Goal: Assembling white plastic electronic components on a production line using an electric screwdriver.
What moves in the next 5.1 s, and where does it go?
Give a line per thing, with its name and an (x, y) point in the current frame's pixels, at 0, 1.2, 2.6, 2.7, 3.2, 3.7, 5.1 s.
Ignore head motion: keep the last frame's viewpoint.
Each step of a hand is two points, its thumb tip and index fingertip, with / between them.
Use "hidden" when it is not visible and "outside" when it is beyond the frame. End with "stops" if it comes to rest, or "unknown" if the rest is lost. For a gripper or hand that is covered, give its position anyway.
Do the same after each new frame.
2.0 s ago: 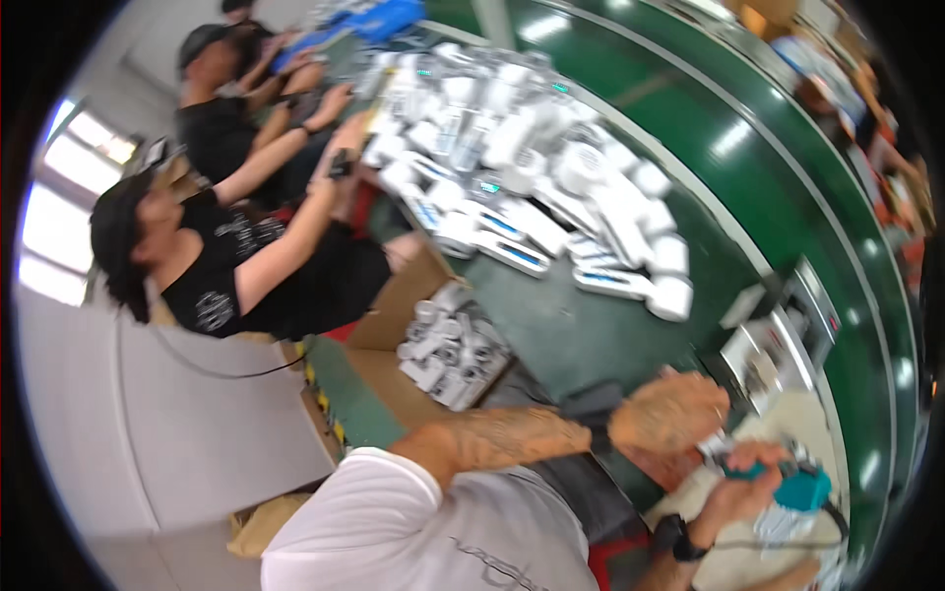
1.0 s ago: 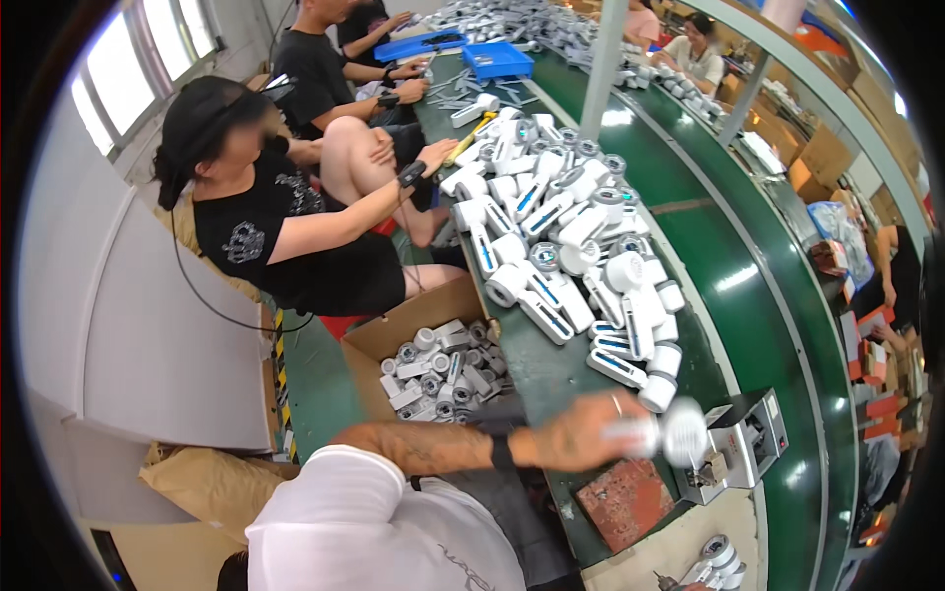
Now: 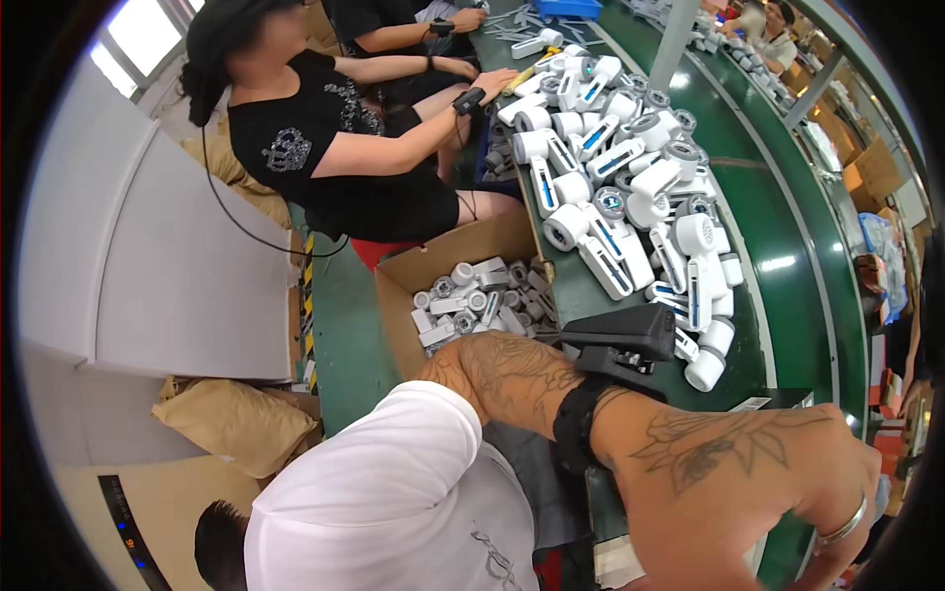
teal electric screwdriver: hidden outside (782, 527) (784, 510) (771, 518) (784, 495) (774, 526)
white handheld fan: hidden (715, 551) (676, 505) stops
left hand: (797, 569)/(786, 531) (694, 586)/(712, 562) (674, 499)/(685, 485) (672, 502)/(686, 488) (671, 503)/(689, 484) (671, 505)/(690, 489) (673, 500)/(683, 478)
right hand: (706, 572)/(703, 545) outside (781, 525)/(783, 488) (784, 498)/(785, 473) (774, 492)/(768, 475) (781, 483)/(772, 469) (775, 515)/(770, 491)

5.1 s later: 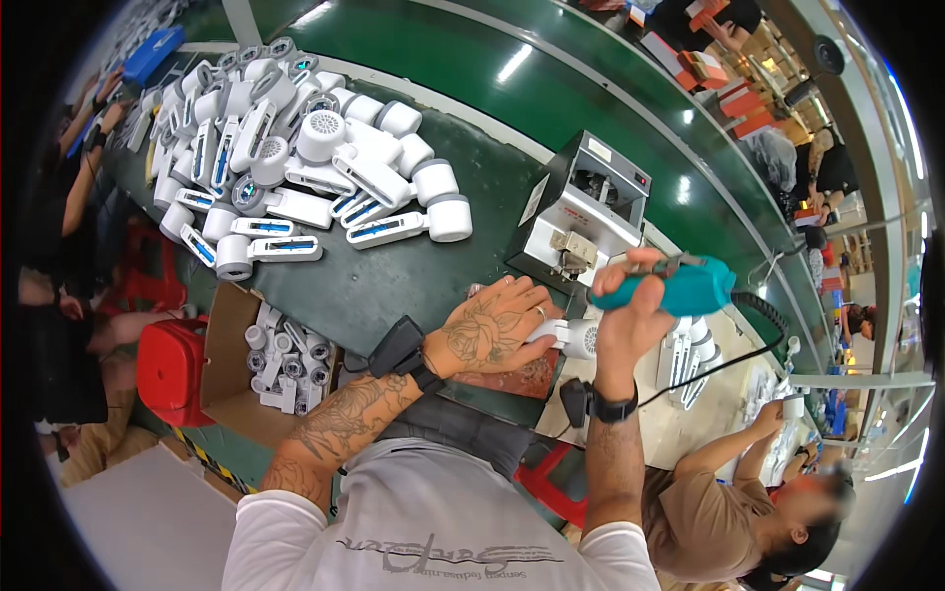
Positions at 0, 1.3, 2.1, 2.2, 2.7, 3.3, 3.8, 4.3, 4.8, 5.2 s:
teal electric screwdriver: (670, 287) (671, 344) (638, 391) (633, 413) (655, 429) (651, 458) (656, 440) (673, 370) (655, 350) (653, 347)
white handheld fan: (563, 335) (566, 334) (543, 336) (461, 259) hidden hidden hidden hidden hidden hidden
white handheld fan: hidden hidden hidden hidden hidden (618, 284) (600, 346) (561, 342) (547, 344) (546, 348)
left hand: (549, 343)/(540, 316) (545, 339)/(549, 319) (517, 358)/(523, 334) (442, 296)/(433, 257) (248, 78)/(216, 63) (632, 336)/(635, 299) (582, 360)/(607, 327) (548, 354)/(557, 326) (546, 358)/(552, 327) (544, 358)/(534, 341)
right hand: (655, 282)/(631, 258) (646, 325)/(625, 322) (711, 407)/(667, 366) (702, 427)/(666, 380) (642, 433)/(625, 397) (630, 478)/(618, 426) (639, 455)/(621, 406) (672, 389)/(637, 331) (654, 364)/(619, 311) (646, 361)/(615, 307)

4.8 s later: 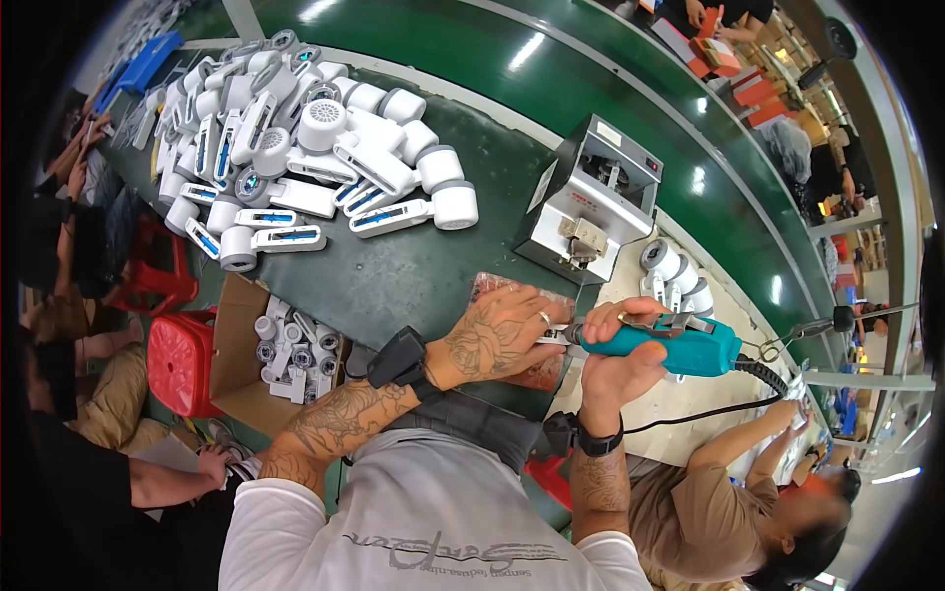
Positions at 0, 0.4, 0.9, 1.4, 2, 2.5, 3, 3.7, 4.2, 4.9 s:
teal electric screwdriver: (666, 344) (664, 341) (665, 338) (673, 238) (680, 298) (667, 299) (661, 293) (664, 252) (669, 331) (665, 340)
left hand: (554, 350)/(561, 318) (552, 350)/(541, 332) (555, 348)/(562, 321) (558, 342)/(563, 311) (559, 341)/(561, 305) (557, 341)/(562, 307) (557, 339)/(563, 305) (553, 332)/(560, 306) (553, 334)/(565, 307) (555, 346)/(561, 319)
right hand: (665, 359)/(630, 302) (656, 356)/(625, 298) (655, 354)/(624, 296) (653, 229)/(636, 209) (665, 298)/(644, 263) (650, 299)/(626, 284) (645, 290)/(620, 276) (640, 242)/(626, 230) (653, 336)/(631, 303) (660, 338)/(632, 316)

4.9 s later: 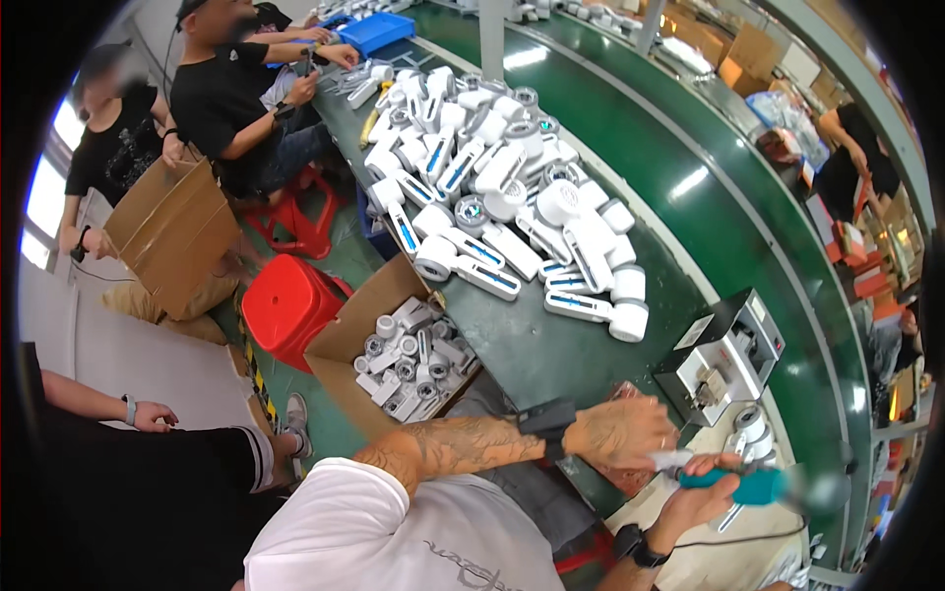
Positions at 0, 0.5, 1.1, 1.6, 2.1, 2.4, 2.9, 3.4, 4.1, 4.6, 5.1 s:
teal electric screwdriver: (737, 483) (714, 554) (695, 558) (692, 568) (720, 515) (774, 512) (770, 405) (759, 453) (750, 456) (773, 408) (761, 467)
white handheld fan: (669, 460) (441, 108) hidden hidden hidden hidden hidden hidden hidden hidden hidden
white handheld fan: hidden (743, 448) (743, 448) (740, 436) (684, 461) (667, 466) (665, 450) stops
left hand: (653, 461)/(667, 441) (448, 122)/(434, 106) (711, 488)/(727, 462) (719, 465)/(736, 441) (662, 466)/(671, 451) (654, 463)/(663, 445) (652, 457)/(670, 439) stops
right hand: (736, 479)/(720, 458) (712, 569)/(710, 524) (672, 559)/(685, 522) (680, 559)/(687, 535) (710, 500)/(714, 488) (777, 519)/(772, 474) (764, 393)/(752, 378) (755, 447)/(741, 425) (740, 448)/(724, 437) (765, 393)/(754, 381) (757, 462)/(745, 432)

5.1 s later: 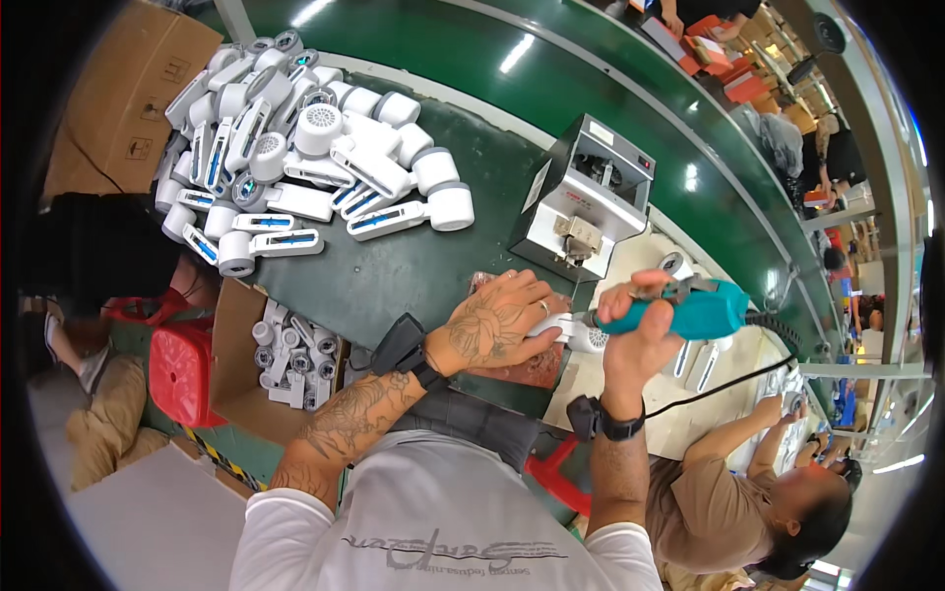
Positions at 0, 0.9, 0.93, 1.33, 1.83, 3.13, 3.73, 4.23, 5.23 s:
teal electric screwdriver: (676, 310) (655, 321) (652, 321) (687, 397) (645, 407) (648, 458) (686, 381) (652, 230) (656, 292)
white handheld fan: (565, 329) (552, 321) (548, 321) (550, 326) (200, 81) (248, 68) stops
white handheld fan: hidden hidden hidden (677, 310) (677, 310) (662, 285) (568, 343) (559, 325) (563, 325)
left hand: (554, 334)/(558, 307) (551, 327)/(561, 300) (550, 329)/(561, 303) (527, 342)/(531, 317) (216, 82)/(201, 73) (672, 305)/(649, 276) (556, 340)/(558, 320) (550, 341)/(557, 307) (552, 341)/(560, 305)
right hand: (667, 310)/(638, 276) (634, 325)/(616, 312) (632, 325)/(615, 312) (692, 406)/(657, 359) (638, 426)/(616, 378) (615, 467)/(620, 426) (690, 399)/(644, 344) (633, 224)/(615, 210) (639, 291)/(618, 282)

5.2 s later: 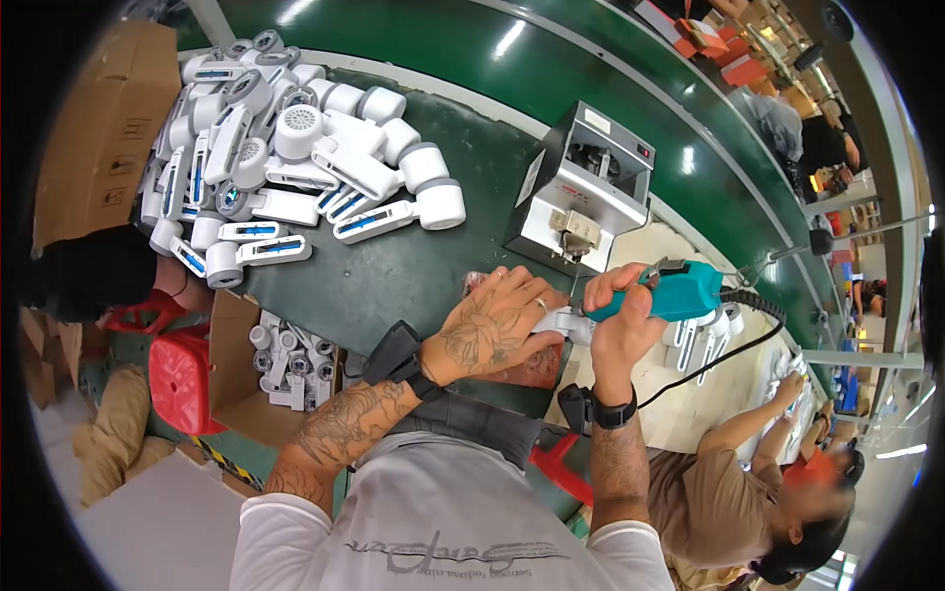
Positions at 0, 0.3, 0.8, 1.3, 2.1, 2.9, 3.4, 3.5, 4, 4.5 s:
teal electric screwdriver: (660, 291) (659, 284) (657, 231) (656, 237) (667, 331) (659, 350) (671, 439) (674, 441) (683, 458) (684, 432)
white handheld fan: (563, 324) (563, 323) (557, 324) (557, 324) (561, 324) (570, 336) (469, 150) (502, 157) (528, 148) (528, 148)
left hand: (552, 341)/(559, 303) (551, 338)/(558, 300) (551, 338)/(557, 305) (550, 337)/(557, 304) (545, 329)/(561, 302) (546, 349)/(560, 318) (467, 190)/(461, 161) (503, 205)/(500, 174) (693, 317)/(667, 295) (676, 309)/(664, 290)
right hand: (643, 292)/(620, 280) (645, 284)/(619, 270) (630, 216)/(618, 204) (629, 230)/(618, 209) (659, 336)/(631, 298) (655, 366)/(630, 328) (671, 460)/(635, 408) (664, 453)/(635, 406) (673, 475)/(649, 427) (672, 453)/(649, 403)

